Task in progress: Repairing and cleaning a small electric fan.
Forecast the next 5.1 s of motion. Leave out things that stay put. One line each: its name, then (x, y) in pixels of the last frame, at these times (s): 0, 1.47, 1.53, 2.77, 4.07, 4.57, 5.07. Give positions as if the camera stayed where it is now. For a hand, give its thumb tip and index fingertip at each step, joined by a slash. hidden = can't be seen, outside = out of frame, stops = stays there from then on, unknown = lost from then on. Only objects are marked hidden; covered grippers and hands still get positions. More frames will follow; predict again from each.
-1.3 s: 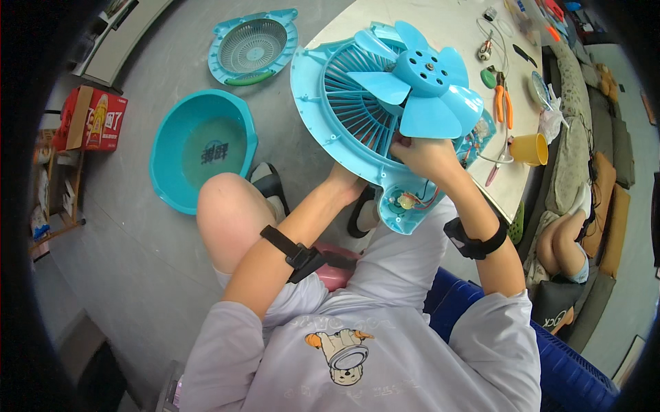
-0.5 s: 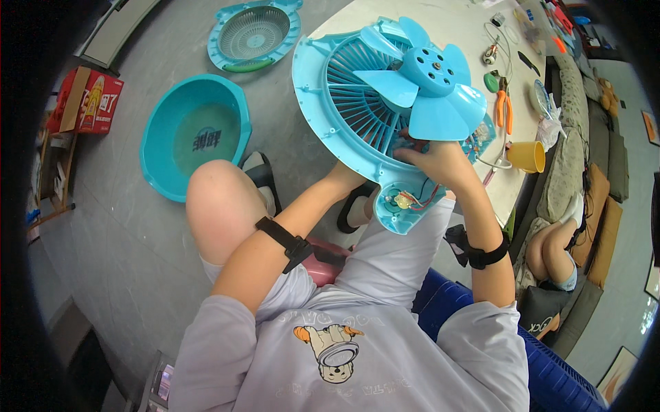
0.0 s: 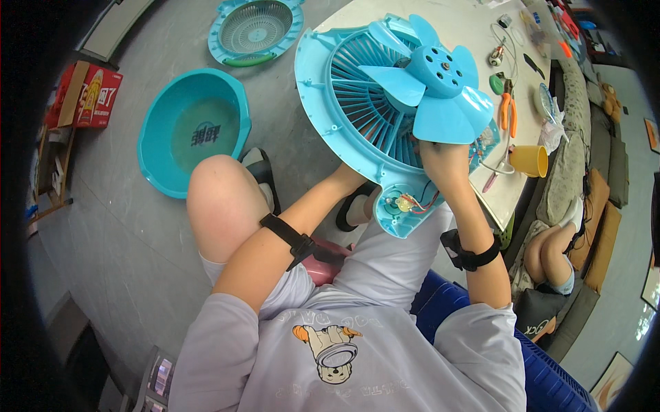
left hand: (391, 154)/(388, 124) (385, 152)/(387, 129) (386, 155)/(386, 130) (380, 179)/(389, 165) (381, 163)/(382, 163) (386, 145)/(387, 138) (381, 133)/(390, 131)
right hand: (421, 124)/(422, 120) (430, 123)/(430, 118) (431, 124)/(430, 118) (405, 145)/(409, 143) (411, 142)/(411, 132) (400, 146)/(405, 136) (401, 146)/(405, 135)

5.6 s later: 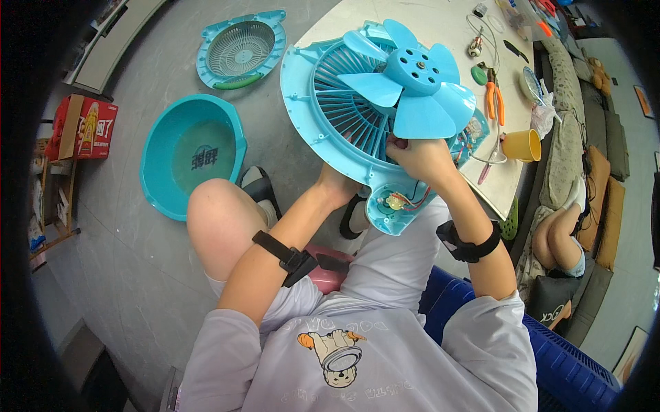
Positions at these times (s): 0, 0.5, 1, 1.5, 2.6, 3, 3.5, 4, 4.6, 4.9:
turquoise fan body with blades: (375, 105) (377, 106) (374, 107) (376, 107) (383, 109) (377, 110) (382, 105) (392, 116) (383, 126) (378, 126)
blue-grey cleaning cloth: hidden (391, 147) (392, 130) hidden (403, 126) (400, 148) (395, 140) (359, 212) (364, 223) (364, 225)
left hand: (351, 129)/(374, 128) (383, 159)/(387, 157) (378, 149)/(375, 127) (380, 153)/(372, 127) (384, 147)/(380, 129) (378, 158)/(375, 145) (372, 164)/(365, 144) (389, 176)/(380, 157) (373, 197)/(377, 182) (376, 181)/(378, 168)
right hand: (393, 143)/(397, 136) (397, 137)/(402, 126) (392, 133)/(402, 122) (412, 125)/(408, 120) (400, 128)/(409, 118) (398, 149)/(406, 137) (394, 144)/(400, 128) (406, 146)/(407, 133) (394, 162)/(402, 150) (413, 148)/(415, 143)

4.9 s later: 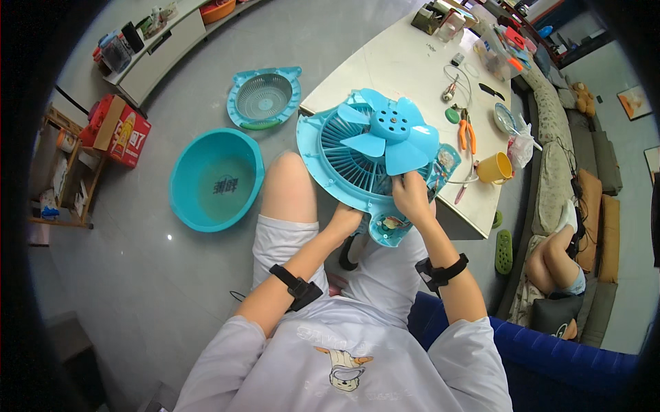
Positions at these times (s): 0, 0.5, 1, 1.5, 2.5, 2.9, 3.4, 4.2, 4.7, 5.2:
blue-grey cleaning cloth: (357, 234) (357, 235) (384, 187) (361, 237) (366, 229) (366, 229) (366, 228) (366, 227) hidden hidden
left hand: (367, 198)/(369, 190) (366, 206)/(370, 198) (368, 206)/(369, 198) (366, 197)/(369, 199) (364, 185)/(370, 185) (360, 185)/(367, 184) (361, 183)/(371, 183) (351, 178)/(370, 176) (357, 184)/(371, 189) (369, 188)/(374, 186)
right hand: (394, 170)/(396, 168) (384, 174)/(389, 169) (384, 190)/(388, 179) (390, 181)/(389, 177) (380, 185)/(382, 178) (377, 184)/(381, 176) (379, 182)/(382, 175) (381, 186)/(386, 179) (386, 183)/(390, 176) (388, 180)/(392, 172)

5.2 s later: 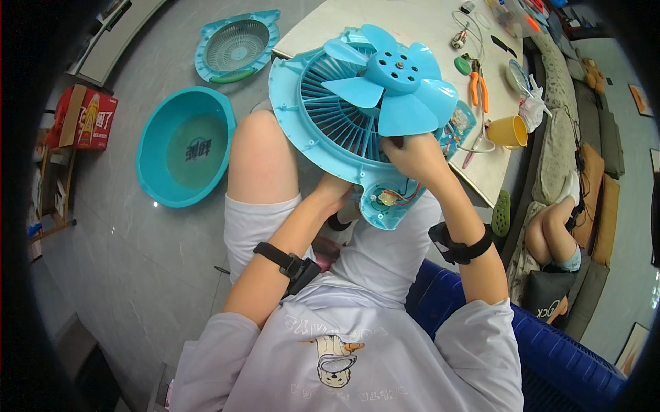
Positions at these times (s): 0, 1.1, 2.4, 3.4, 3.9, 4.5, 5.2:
blue-grey cleaning cloth: hidden hidden hidden (394, 159) (399, 161) (390, 152) (352, 211)
left hand: (361, 148)/(367, 144) (373, 160)/(365, 140) (358, 162)/(355, 155) (363, 189)/(368, 181) (370, 201)/(370, 177) (364, 186)/(364, 174) (360, 169)/(366, 165)
right hand: (386, 140)/(391, 128) (384, 136)/(389, 121) (399, 144)/(401, 135) (402, 152)/(404, 148) (410, 151)/(411, 149) (401, 141)/(404, 137) (393, 146)/(391, 141)

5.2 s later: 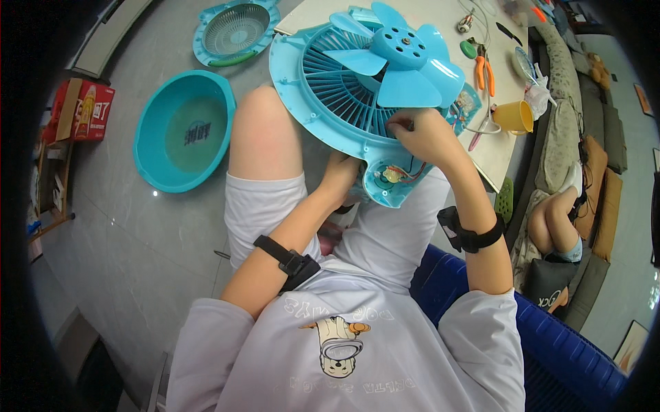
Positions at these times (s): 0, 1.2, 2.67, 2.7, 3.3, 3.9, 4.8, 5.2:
blue-grey cleaning cloth: (357, 192) (358, 185) hidden hidden hidden (399, 111) (394, 116) (397, 109)
left hand: (365, 149)/(371, 145) (349, 129)/(366, 131) (381, 143)/(376, 135) (381, 144)/(376, 136) (376, 135)/(367, 124) (377, 133)/(373, 119) (376, 142)/(375, 132) (379, 123)/(374, 114)
right hand: (399, 125)/(397, 120) (383, 127)/(389, 121) (394, 111)/(399, 99) (396, 109)/(401, 97) (385, 107)/(394, 97) (393, 107)/(395, 103) (404, 99)/(407, 102) (410, 100)/(407, 103)

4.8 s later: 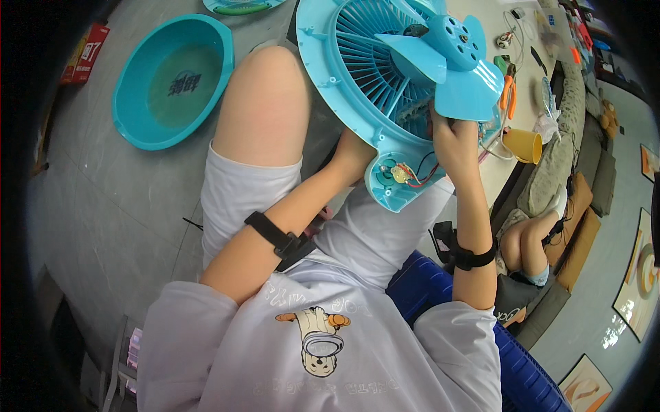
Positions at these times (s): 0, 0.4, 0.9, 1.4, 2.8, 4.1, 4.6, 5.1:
turquoise fan body with blades: (395, 74) (396, 71) (397, 68) (399, 66) (385, 76) (389, 76) (381, 70) (382, 72)
blue-grey cleaning cloth: (415, 112) (418, 104) (424, 108) (430, 116) (349, 180) (362, 169) (353, 175) hidden
left hand: (386, 134)/(387, 123) (392, 112)/(388, 101) (386, 119)/(391, 116) (393, 134)/(397, 124) (370, 122)/(371, 125) (370, 111)/(384, 121) (374, 119)/(381, 126) (378, 133)/(373, 120)
right hand: (432, 98)/(433, 102) (438, 100)/(433, 102) (420, 107)/(431, 91) (424, 120)/(425, 108) (407, 120)/(408, 110) (406, 114)/(414, 105) (417, 103)/(418, 92) (423, 98)/(429, 84)

